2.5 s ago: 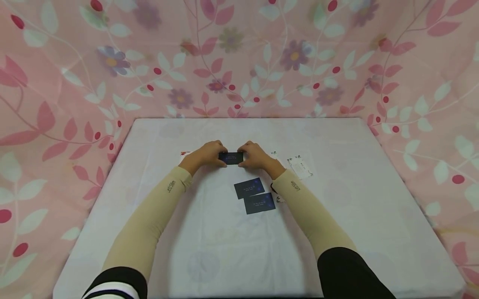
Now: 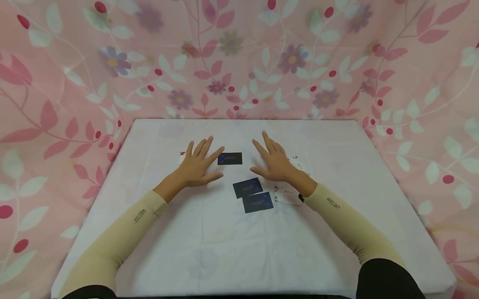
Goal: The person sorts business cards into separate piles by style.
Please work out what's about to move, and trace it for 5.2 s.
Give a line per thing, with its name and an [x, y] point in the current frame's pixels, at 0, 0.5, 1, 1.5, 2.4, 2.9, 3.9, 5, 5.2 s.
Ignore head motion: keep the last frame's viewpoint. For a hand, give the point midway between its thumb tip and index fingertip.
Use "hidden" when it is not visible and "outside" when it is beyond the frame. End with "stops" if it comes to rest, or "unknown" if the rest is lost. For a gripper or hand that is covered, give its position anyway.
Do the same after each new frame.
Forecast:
dark blue business card: [248, 187] [248, 187] [248, 187] [248, 187] [247, 187] [247, 186] [245, 183] [235, 170] [233, 165]
left hand: [221, 161] [211, 169] [214, 178] [238, 184] [240, 191] [238, 188] [235, 185] [225, 171] [223, 166]
right hand: [251, 155] [269, 167] [293, 173] [276, 179] [253, 185] [254, 186] [249, 185] [240, 171] [238, 166]

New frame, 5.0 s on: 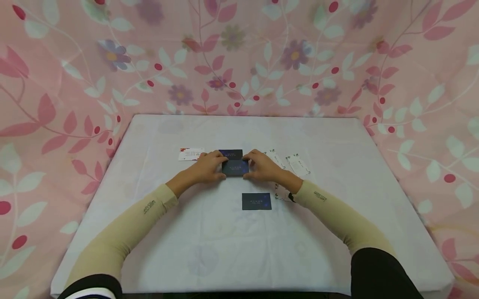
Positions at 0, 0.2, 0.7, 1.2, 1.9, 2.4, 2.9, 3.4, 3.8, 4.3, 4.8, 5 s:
dark blue business card: [236, 168] [234, 163] [231, 153] stops
left hand: [226, 168] [224, 163] [220, 155] stops
right hand: [241, 168] [239, 163] [234, 154] stops

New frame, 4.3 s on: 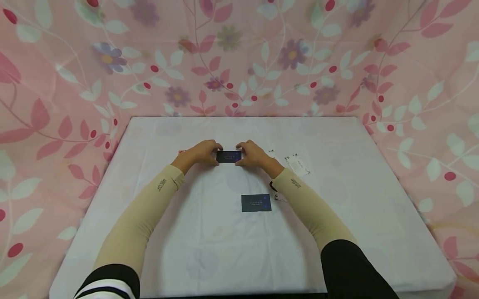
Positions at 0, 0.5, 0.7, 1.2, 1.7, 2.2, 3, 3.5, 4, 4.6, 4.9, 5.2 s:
left hand: [218, 158] [218, 157] [218, 158] [219, 158] [219, 147] unknown
right hand: [234, 157] [234, 158] [234, 158] [234, 158] [237, 148] [279, 158] [313, 172] [296, 181] [273, 194] [259, 202] stops

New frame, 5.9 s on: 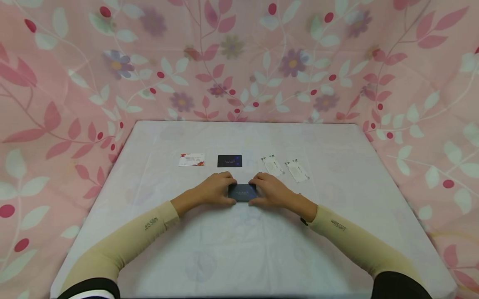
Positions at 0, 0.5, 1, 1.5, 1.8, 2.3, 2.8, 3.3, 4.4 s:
dark blue business card: [242, 193] [235, 183] [231, 166] [229, 159] stops
left hand: [234, 194] [227, 185] [223, 167] [221, 161] stops
right hand: [247, 195] [241, 184] [236, 165] [234, 160] stops

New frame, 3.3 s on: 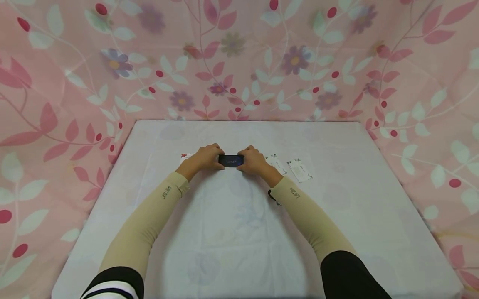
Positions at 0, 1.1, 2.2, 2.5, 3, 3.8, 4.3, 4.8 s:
left hand: [222, 162] [222, 161] [223, 154] [223, 158] [213, 166] [225, 171] [254, 164] [264, 161]
right hand: [235, 161] [235, 161] [237, 158] [244, 156] unknown

